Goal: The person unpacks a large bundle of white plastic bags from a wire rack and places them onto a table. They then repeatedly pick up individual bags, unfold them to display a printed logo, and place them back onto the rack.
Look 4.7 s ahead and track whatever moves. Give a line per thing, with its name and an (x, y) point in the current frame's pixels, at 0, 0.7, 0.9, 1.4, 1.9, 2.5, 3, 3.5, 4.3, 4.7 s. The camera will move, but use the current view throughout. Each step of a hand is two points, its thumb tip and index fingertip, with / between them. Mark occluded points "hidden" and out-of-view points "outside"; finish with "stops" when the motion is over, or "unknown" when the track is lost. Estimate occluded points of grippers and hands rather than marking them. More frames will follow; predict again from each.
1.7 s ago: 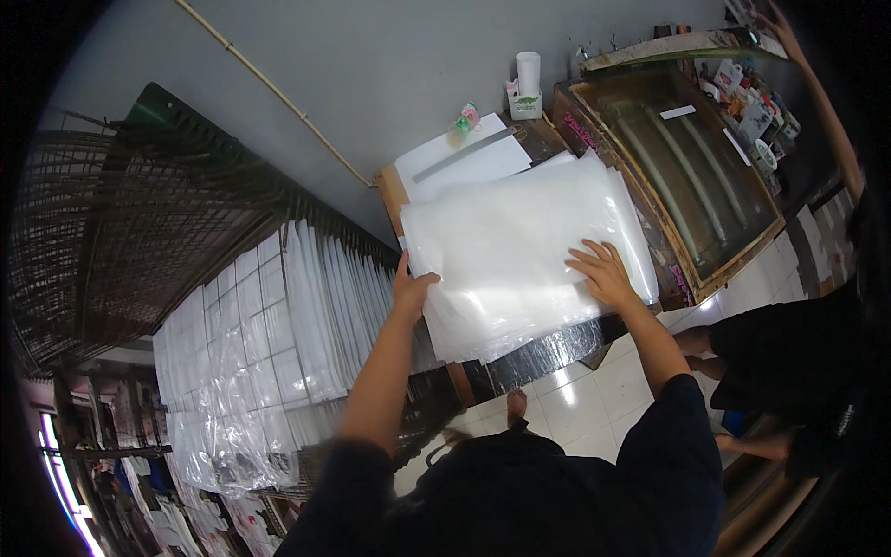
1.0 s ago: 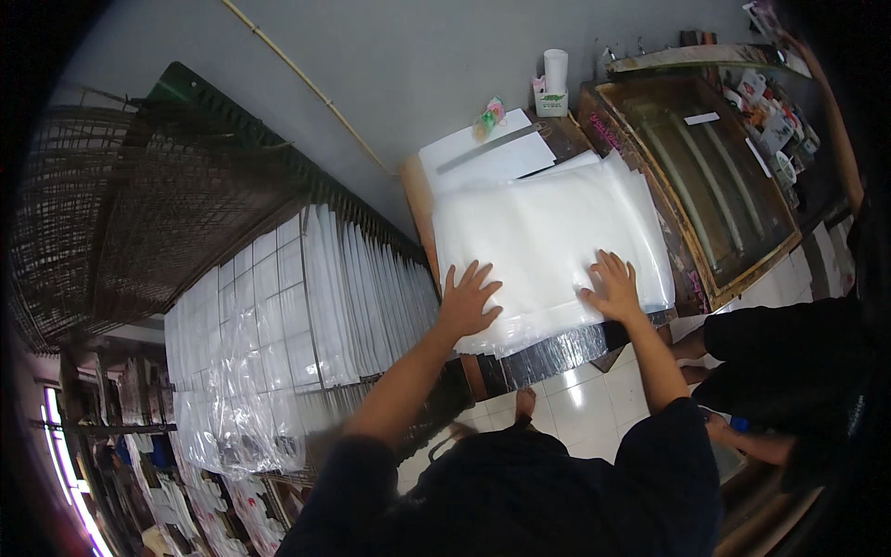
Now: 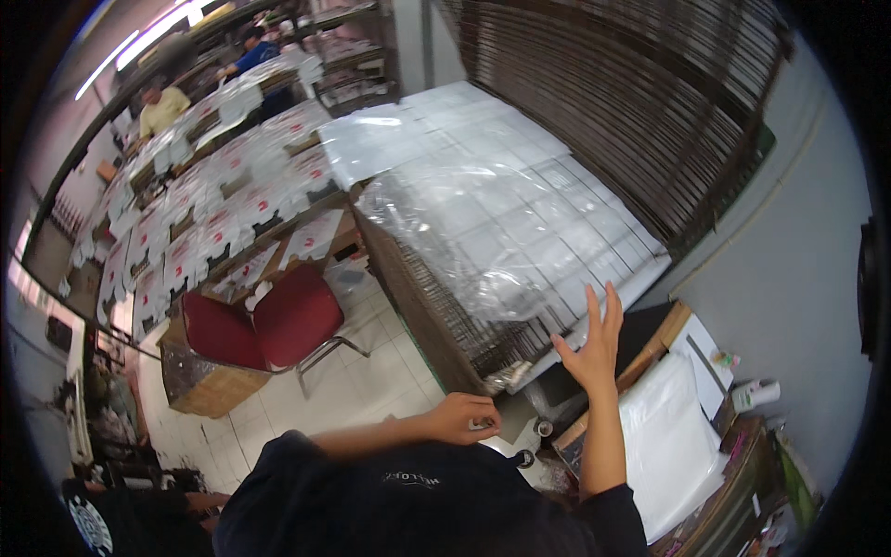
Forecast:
clear plastic wrapping: (457, 237) (291, 297) (296, 292) (263, 342) (249, 350) (83, 343) (177, 345) (177, 345) (177, 345) hidden
frosted plastic bag with logo: (379, 139) (379, 139) (379, 139) (379, 139) (379, 139) (379, 139) (379, 139) (379, 139) (379, 139) (389, 167)
left hand: (495, 434)/(493, 426) (288, 357)/(268, 307) (286, 335)/(273, 310) (234, 340)/(231, 336) (234, 369)/(224, 360) (100, 353)/(94, 366) (180, 339)/(168, 344) (265, 444)/(261, 444) (322, 191)/(318, 185) (344, 130)/(338, 126)
right hand: (563, 338)/(590, 291) (290, 276)/(274, 277) (257, 255)/(270, 227) (276, 338)/(273, 333) (246, 312)/(249, 315) (366, 344)/(373, 341) (383, 382)/(395, 378) (330, 328)/(342, 318) (379, 264)/(386, 251) (390, 250)/(400, 241)

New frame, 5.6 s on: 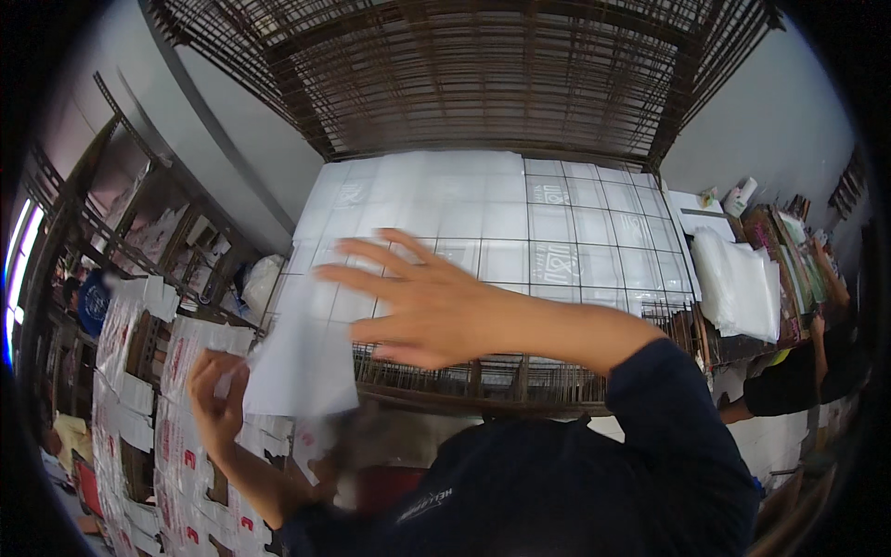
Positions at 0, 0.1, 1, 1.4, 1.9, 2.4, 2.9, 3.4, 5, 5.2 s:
frosted plastic bag with logo: (303, 348) (298, 380) (399, 265) (570, 207) (556, 194) (553, 195) (561, 187) (560, 180) (615, 150) (633, 132)
left hand: (240, 368)/(233, 361) (229, 406)/(222, 398) (231, 462)/(226, 457) (445, 512)/(440, 513) (431, 468)/(420, 464) (461, 511)/(448, 508) (467, 491)/(453, 487) (494, 469)/(476, 467) (372, 363)/(366, 364) (430, 214)/(402, 188)
right hand: (390, 345)/(370, 334) (345, 371)/(326, 369) (474, 191)/(434, 166) (629, 213)/(623, 190) (606, 201)/(608, 182) (607, 200)/(608, 184) (608, 199)/(610, 182) (651, 199)/(660, 187) (658, 105)/(643, 98) (702, 74)/(677, 62)

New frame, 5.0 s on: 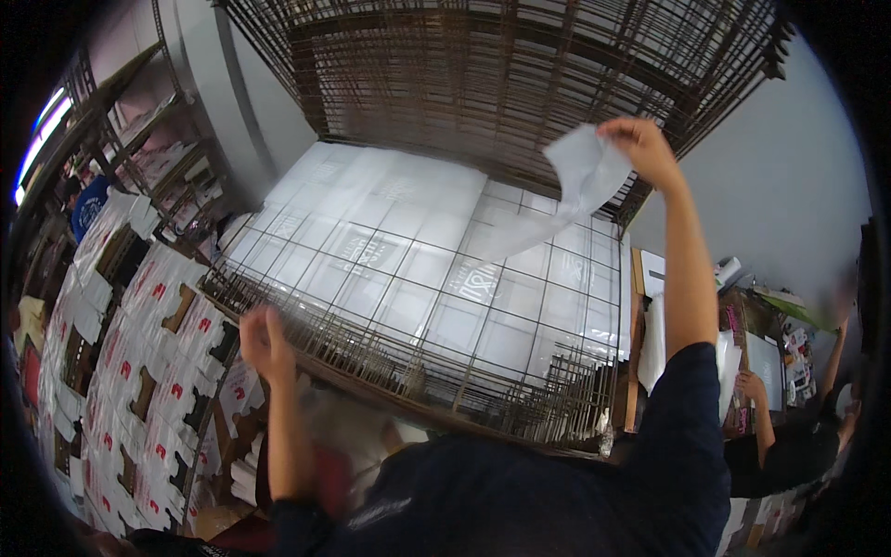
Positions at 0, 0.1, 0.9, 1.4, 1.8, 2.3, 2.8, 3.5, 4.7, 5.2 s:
frosted plastic bag with logo: (574, 188) (586, 170) (677, 185) (593, 93) (537, 82) (504, 92) (594, 86) (602, 90) (597, 92) (580, 92)
left hand: (274, 314)/(271, 314) (336, 195)/(321, 169) (649, 77)/(651, 58) outside outside outside outside outside outside outside
right hand: (616, 145)/(601, 135) (657, 111)/(630, 95) (804, 129)/(791, 108) (807, 83)/(801, 75) (788, 105)/(723, 37) (729, 27)/(714, 29) unknown

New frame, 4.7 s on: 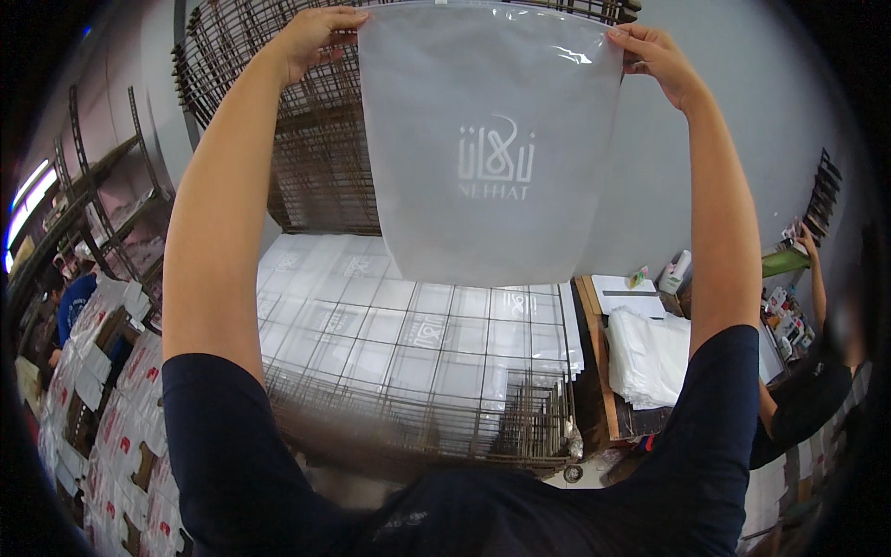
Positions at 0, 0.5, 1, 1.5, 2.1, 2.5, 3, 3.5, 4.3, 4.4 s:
frosted plastic bag with logo: (490, 146) (475, 151) (380, 196) (344, 276) (451, 273) (467, 277) (466, 277) (465, 275) (452, 268) (452, 268)
left hand: (363, 16)/(371, 20) outside/(399, 6) (349, 23)/(355, 31) (151, 297)/(153, 287) outside (320, 515)/(313, 511) outside (347, 540)/(343, 534) (374, 475)/(377, 471) (377, 475)/(381, 471)
right hand: (610, 33)/(604, 41) (615, 63)/(604, 60) (452, 120)/(430, 95) (327, 207)/(275, 200) (521, 281)/(519, 259) (511, 282)/(514, 265) (511, 281)/(515, 266) (512, 282)/(518, 265) outside outside

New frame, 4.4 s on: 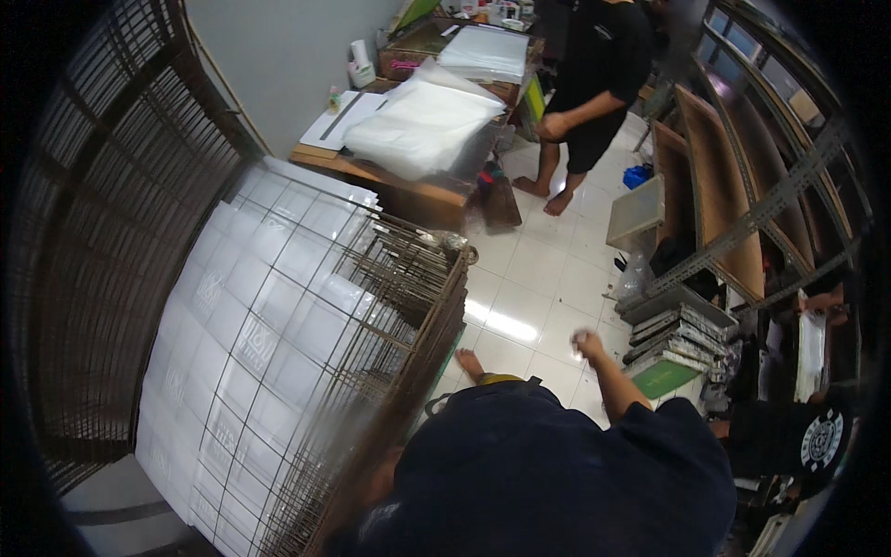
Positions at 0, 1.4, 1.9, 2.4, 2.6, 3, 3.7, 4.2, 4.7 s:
frosted plastic bag with logo: hidden (418, 129) (424, 123) (402, 131) (351, 119) (271, 71) (219, 87) (221, 61) (214, 51)
left hand: (403, 442)/(399, 436) (459, 438)/(450, 438) (454, 438)/(444, 435) (451, 338)/(423, 327) (436, 183)/(319, 138) (145, 30)/(133, 40) unknown
right hand: (572, 339)/(573, 338) (435, 153)/(435, 142) (429, 166)/(426, 161) (376, 99)/(360, 98) (332, 41)/(318, 39) outside unknown

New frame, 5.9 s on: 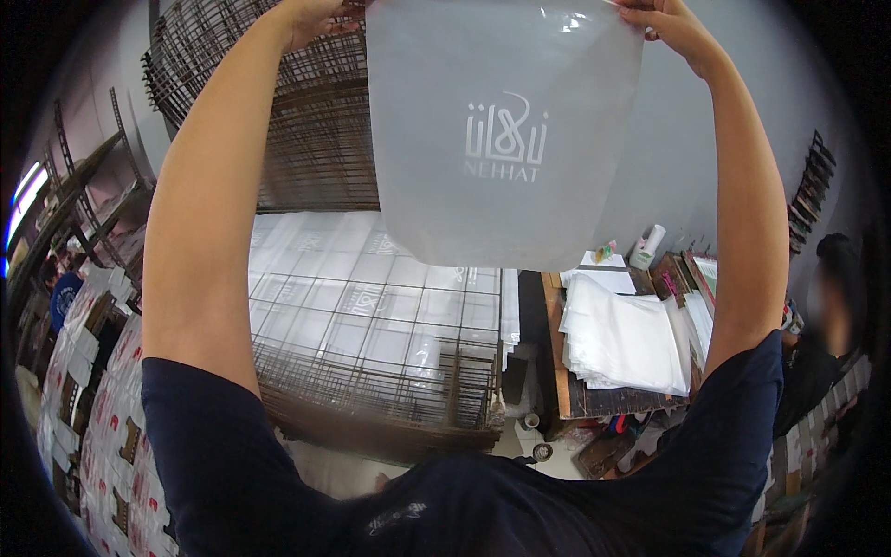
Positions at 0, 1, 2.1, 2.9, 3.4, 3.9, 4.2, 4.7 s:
frosted plastic bag with logo: (501, 132) (362, 148) (170, 303) (230, 298) stops
left hand: outside (261, 28)/(280, 32) (343, 540)/(340, 540) (299, 501)/(303, 503) (294, 507)/(293, 507) (294, 509)/(295, 510) (298, 486)/(300, 489) (339, 467)/(339, 464)
right hand: (622, 13)/(617, 11) (492, 43)/(403, 6) (178, 225)/(167, 222) (262, 314)/(275, 290) (258, 312)/(274, 295) (266, 305)/(282, 281) (341, 261)/(356, 243) (616, 370)/(624, 370)

